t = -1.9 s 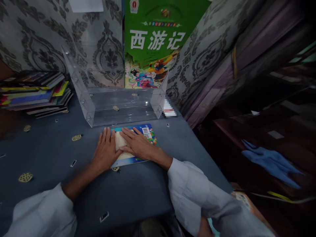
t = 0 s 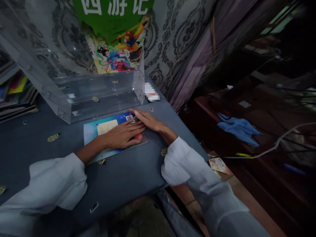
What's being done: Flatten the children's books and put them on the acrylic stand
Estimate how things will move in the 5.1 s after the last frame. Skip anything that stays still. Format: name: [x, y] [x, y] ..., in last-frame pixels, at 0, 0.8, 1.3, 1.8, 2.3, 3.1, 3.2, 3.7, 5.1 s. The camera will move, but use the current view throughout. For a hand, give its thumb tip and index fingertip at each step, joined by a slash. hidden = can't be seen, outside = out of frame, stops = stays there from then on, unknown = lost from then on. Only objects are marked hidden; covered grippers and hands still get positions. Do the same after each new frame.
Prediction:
blue children's book with cartoon carp cover: [115, 136] [115, 136] [114, 136] [114, 135] [112, 136] [112, 136] [113, 136] [113, 136] [110, 153]
left hand: [141, 143]/[146, 129] [138, 146]/[150, 141] [144, 161]/[148, 141] [130, 167]/[128, 141] [106, 181]/[98, 157] [102, 179]/[99, 159] [102, 179]/[99, 159] [95, 149]/[96, 139] [96, 143]/[92, 131]
right hand: [134, 111]/[126, 110] [128, 123]/[125, 116] [128, 124]/[124, 116] [128, 127]/[125, 117] [117, 140]/[111, 133] [99, 135]/[94, 126] [105, 134]/[101, 123] [122, 137]/[121, 125] [119, 130]/[112, 127]

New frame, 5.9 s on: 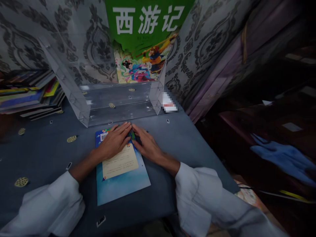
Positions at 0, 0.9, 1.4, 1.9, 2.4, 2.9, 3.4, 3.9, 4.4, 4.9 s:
blue children's book with cartoon carp cover: [120, 163] [120, 160] [119, 161] [118, 172] [118, 189] [102, 212] [88, 178] [118, 159] [120, 161] [122, 160]
left hand: [130, 137]/[133, 126] [131, 143]/[136, 135] [137, 173]/[145, 159] [139, 211]/[150, 188] [135, 227]/[148, 209] outside [59, 198]/[54, 174] [121, 119]/[118, 122] [116, 154]/[113, 138] [113, 149]/[110, 133]
right hand: [133, 140]/[130, 123] [137, 146]/[130, 145] [146, 176]/[136, 172] [151, 214]/[140, 206] outside/[144, 229] [143, 235]/[125, 194] [124, 180]/[126, 177] [134, 172]/[140, 170] [128, 159]/[127, 161] [124, 139]/[119, 130]

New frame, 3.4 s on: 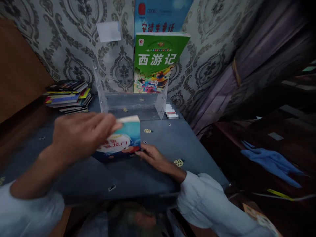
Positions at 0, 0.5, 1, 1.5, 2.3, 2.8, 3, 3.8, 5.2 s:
blue children's book with cartoon carp cover: [117, 140] [129, 145] [130, 148] [131, 149] [131, 146] [125, 143] [122, 143] [120, 144] [120, 145]
left hand: [120, 123]/[106, 127] [134, 117]/[130, 120] [127, 143]/[126, 132] [125, 139]/[123, 129] [124, 138]/[123, 128] [118, 135]/[115, 127] [116, 134]/[113, 127] [130, 129]/[133, 124] [127, 131]/[129, 126]
right hand: [135, 152]/[135, 156] [141, 152]/[145, 155] [137, 146]/[136, 148] [134, 133]/[131, 126] [140, 130]/[136, 124] [136, 135]/[132, 131] [135, 136]/[130, 132] [134, 137]/[131, 134] [134, 136]/[131, 135]

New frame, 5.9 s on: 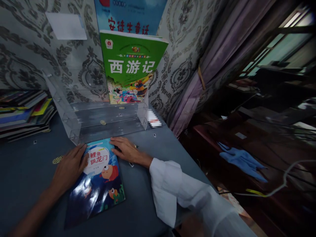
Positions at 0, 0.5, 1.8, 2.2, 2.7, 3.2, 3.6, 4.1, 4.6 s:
blue children's book with cartoon carp cover: [97, 178] [97, 176] [96, 174] [95, 175] [88, 187] [78, 191] [85, 173] [86, 175] [87, 175]
left hand: [88, 155]/[88, 146] [87, 154]/[87, 147] [111, 149]/[114, 141] [112, 159]/[113, 146] [108, 169]/[115, 156] [113, 195]/[113, 174] [101, 190]/[114, 176] [114, 177]/[114, 167] [112, 176]/[114, 168]
right hand: [111, 151]/[109, 143] [112, 150]/[109, 142] [114, 158]/[110, 152] [116, 158]/[110, 153] [112, 164]/[111, 168] [114, 162]/[111, 164] [119, 163]/[117, 167] [120, 160]/[118, 165] [121, 155]/[119, 161]

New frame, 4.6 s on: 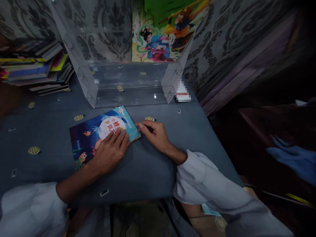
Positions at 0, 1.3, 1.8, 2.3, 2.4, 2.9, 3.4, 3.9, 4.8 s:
blue children's book with cartoon carp cover: [104, 136] [99, 141] stops
left hand: [127, 142]/[129, 135] [129, 149]/[121, 131] [121, 137]/[113, 123] [113, 135]/[115, 126] [114, 139]/[117, 129] [115, 173]/[119, 148] [110, 172]/[115, 155] [109, 172]/[114, 158] [104, 175]/[106, 152]
right hand: [138, 124]/[135, 130] [133, 133]/[130, 134] [123, 126]/[117, 121] [124, 128]/[117, 124] [124, 130]/[116, 127] [123, 140]/[113, 138] [120, 150]/[110, 150] [114, 164]/[105, 166] [110, 179]/[109, 179]

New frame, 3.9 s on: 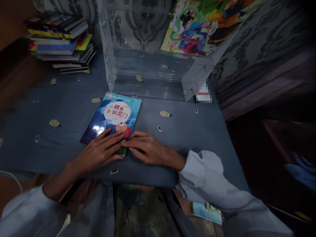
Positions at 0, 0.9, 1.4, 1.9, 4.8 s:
blue children's book with cartoon carp cover: [114, 122] [113, 124] [115, 124] [117, 127] [218, 8]
left hand: [122, 154]/[127, 143] [115, 156]/[120, 136] [107, 128]/[105, 114] [104, 109]/[104, 105] [184, 17]/outside
right hand: [129, 148]/[120, 147] [123, 160]/[121, 160] [126, 146]/[122, 144] [132, 136]/[130, 126] unknown

